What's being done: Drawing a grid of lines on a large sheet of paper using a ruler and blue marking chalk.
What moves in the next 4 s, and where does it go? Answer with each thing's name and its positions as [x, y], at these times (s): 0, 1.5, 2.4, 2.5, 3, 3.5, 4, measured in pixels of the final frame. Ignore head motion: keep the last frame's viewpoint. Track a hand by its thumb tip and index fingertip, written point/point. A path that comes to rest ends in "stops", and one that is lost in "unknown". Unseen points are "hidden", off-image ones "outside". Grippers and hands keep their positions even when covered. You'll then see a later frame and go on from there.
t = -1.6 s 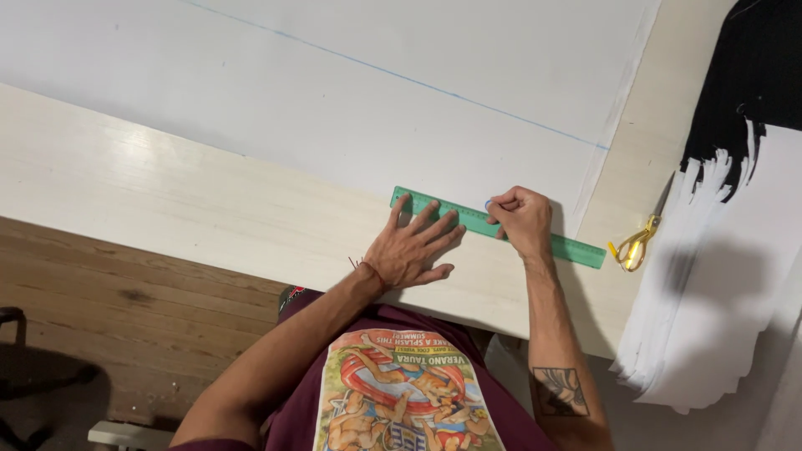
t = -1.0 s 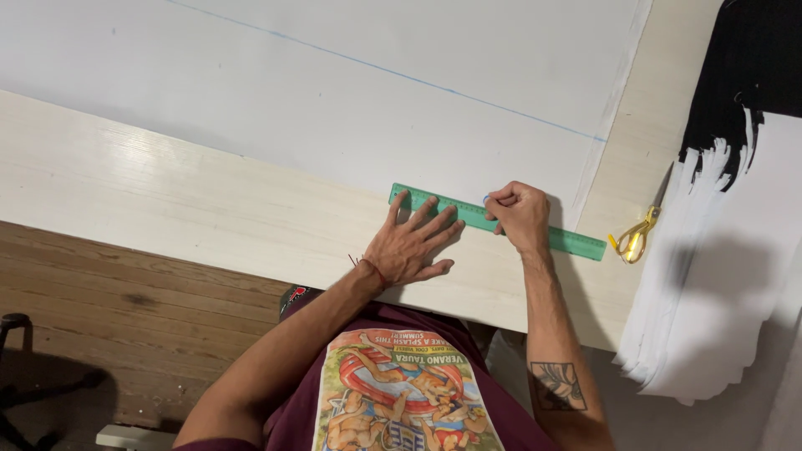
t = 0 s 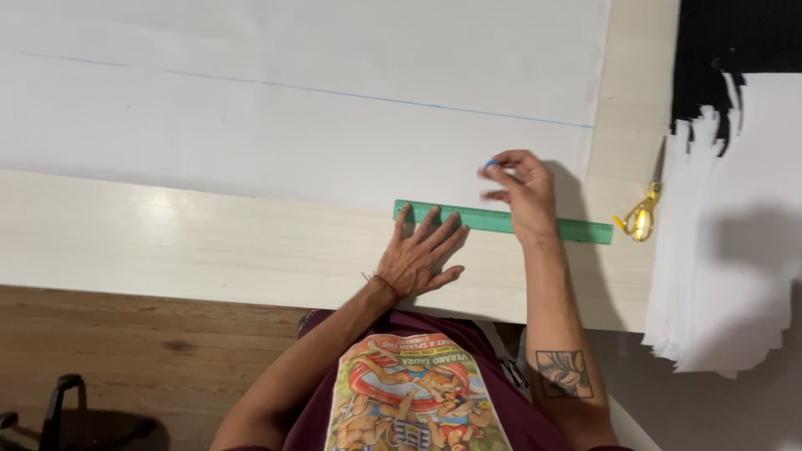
green plastic ruler: [503, 222] [490, 221] [448, 244] [406, 227] [380, 210] stops
blue marking chalk: [490, 164] [407, 192] [506, 155] [509, 177] [468, 228] [461, 226] [461, 224]
left hand: [462, 269]/[467, 228] [461, 269]/[458, 237] [421, 265]/[422, 229] [393, 243]/[387, 206] [382, 231]/[390, 171] [380, 237]/[395, 172] [380, 239]/[395, 174]
right hand: [488, 169]/[493, 161] [411, 194]/[409, 191] [503, 159]/[505, 147] [510, 183]/[511, 173] [468, 231]/[470, 224] [463, 230]/[464, 223] [463, 229]/[463, 223]

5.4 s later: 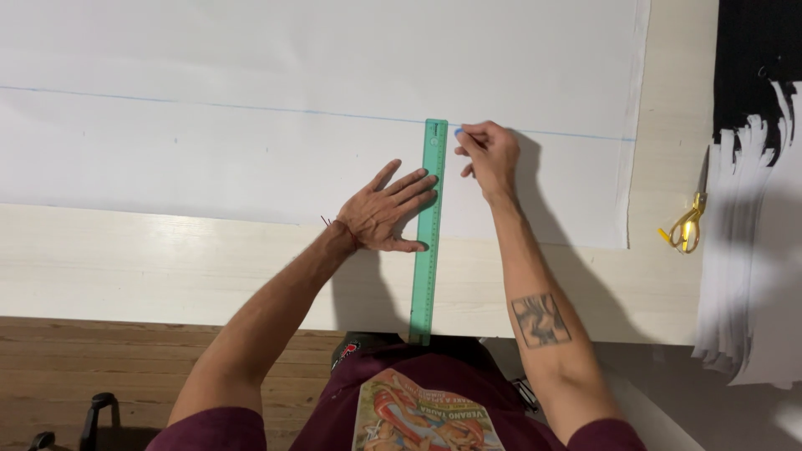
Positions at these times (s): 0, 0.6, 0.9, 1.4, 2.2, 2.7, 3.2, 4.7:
green plastic ruler: [429, 232] [427, 229] [427, 228] [471, 234] [514, 241] [514, 237] stops
blue marking chalk: [459, 132] [451, 125] [444, 238] [598, 260] [587, 263] [589, 262] [588, 258] [521, 245]
left hand: [426, 253]/[438, 191] [426, 251]/[436, 190] [425, 252]/[437, 190] [471, 255]/[479, 195] [513, 261]/[522, 199] stops
right hand: [458, 135]/[461, 132] [453, 130]/[451, 128] [442, 239]/[447, 238] [597, 264]/[603, 259] [588, 268]/[592, 263] [589, 267]/[592, 262] [590, 264]/[594, 258] [521, 243]/[526, 245]

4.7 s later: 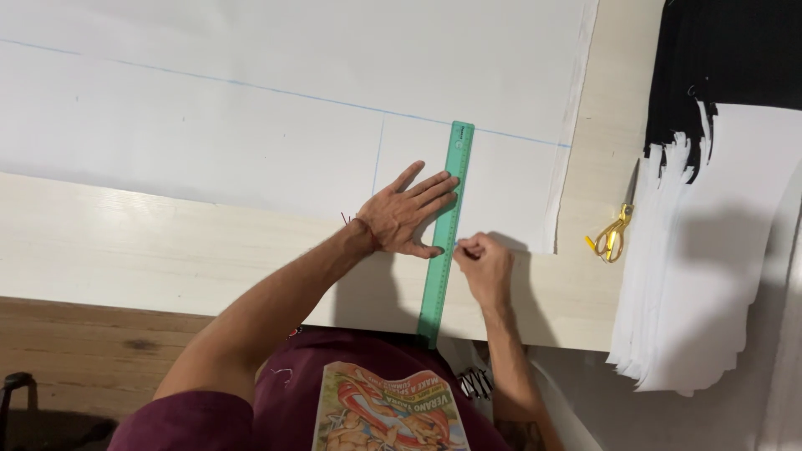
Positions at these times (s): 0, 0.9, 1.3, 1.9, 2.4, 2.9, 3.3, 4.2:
green plastic ruler: [445, 234] [252, 216] [263, 216] [261, 213] [259, 210] stops
blue marking chalk: [457, 247] [498, 265] [406, 256] [404, 254] [403, 255] [402, 253] [404, 253] [309, 111]
left hand: [443, 257]/[460, 195] [256, 233]/[249, 167] [253, 233]/[267, 164] stops
right hand: [458, 245]/[463, 247] [498, 271]/[503, 264] [406, 259]/[415, 255] [403, 260]/[410, 256] [402, 261]/[409, 256] [401, 260]/[409, 255] [403, 260]/[410, 256] [308, 114]/[316, 112]

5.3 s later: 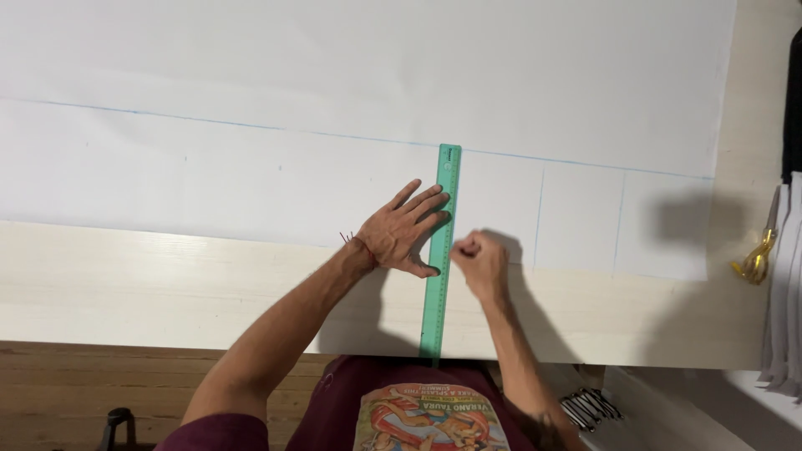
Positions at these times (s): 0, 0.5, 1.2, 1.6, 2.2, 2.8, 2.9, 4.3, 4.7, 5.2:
green plastic ruler: [440, 253] [415, 248] [407, 246] [389, 244] [388, 246] [387, 246] [388, 247] [363, 244] stops
blue marking chalk: [454, 248] [484, 266] hidden hidden hidden hidden hidden [370, 224] [367, 223] [373, 204]
left hand: [441, 278]/[448, 213] [413, 271]/[408, 208] [385, 281]/[370, 243] [362, 279]/[349, 240] [352, 287]/[346, 249] [351, 288]/[345, 250] [351, 287]/[345, 250] [344, 286]/[336, 247] stops
right hand: [453, 245]/[460, 246] [484, 275]/[486, 263] [457, 288]/[455, 283] [459, 287]/[457, 281] [460, 282]/[458, 280] [459, 281]/[457, 278] [457, 281]/[456, 276] [370, 222]/[372, 218] [366, 221]/[366, 218] [375, 207]/[380, 199]

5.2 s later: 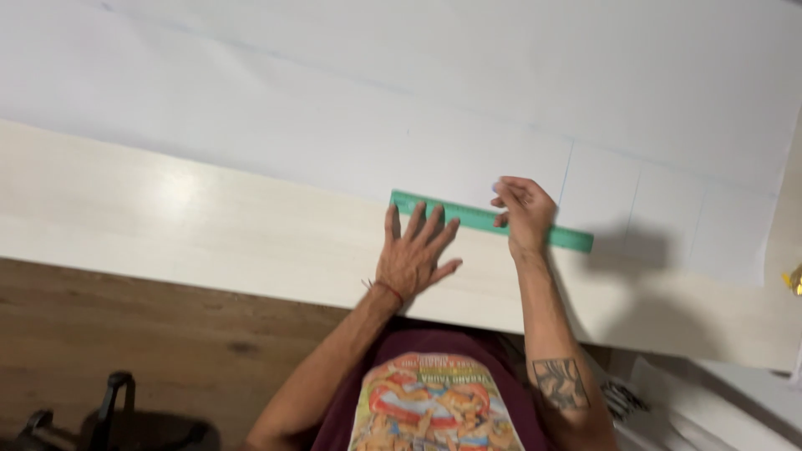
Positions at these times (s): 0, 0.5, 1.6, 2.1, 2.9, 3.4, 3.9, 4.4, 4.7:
green plastic ruler: [491, 222] [490, 227] [486, 223] [492, 227] [466, 232] [470, 227] stops
blue marking chalk: [496, 187] [403, 187] [402, 186] [406, 190] [524, 267] [518, 266] [518, 267] [544, 197] [511, 134]
left hand: [463, 263]/[459, 224] [466, 278]/[453, 232] [461, 278]/[455, 227] [464, 276]/[457, 227] [469, 236]/[481, 188] [475, 231]/[486, 175] stops
right hand: [499, 189]/[503, 182] [405, 188]/[405, 183] [405, 193]/[407, 189] [406, 191]/[408, 189] [527, 268]/[531, 263] [522, 268]/[523, 265] [522, 271]/[523, 268] [547, 198]/[553, 196] [513, 135]/[515, 133]

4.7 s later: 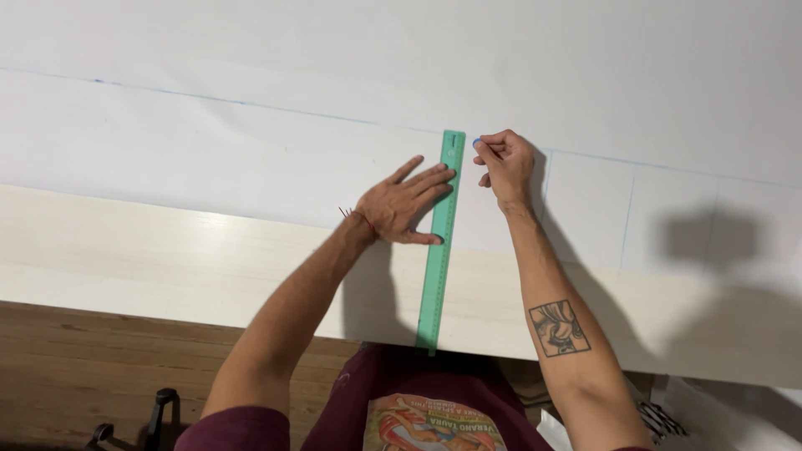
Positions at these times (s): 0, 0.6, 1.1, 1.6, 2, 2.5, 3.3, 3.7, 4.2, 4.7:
green plastic ruler: [441, 242] [439, 240] [439, 243] [347, 229] stops
blue marking chalk: [476, 142] [468, 138] [464, 247] [489, 260] [493, 257] [494, 255] [449, 213] [393, 147] [384, 125] [375, 115]
left hand: [444, 245]/[451, 185] [443, 247]/[453, 186] [443, 247]/[452, 188] [348, 230]/[350, 170] [349, 233]/[355, 175] stops
right hand: [477, 142]/[481, 140] [467, 140]/[469, 139] [466, 254]/[470, 248] [491, 264]/[495, 257] [495, 261]/[501, 256] [493, 260]/[500, 256] [450, 216]/[460, 212] [391, 149]/[401, 145] [383, 126]/[388, 125] [377, 117]/[378, 114]

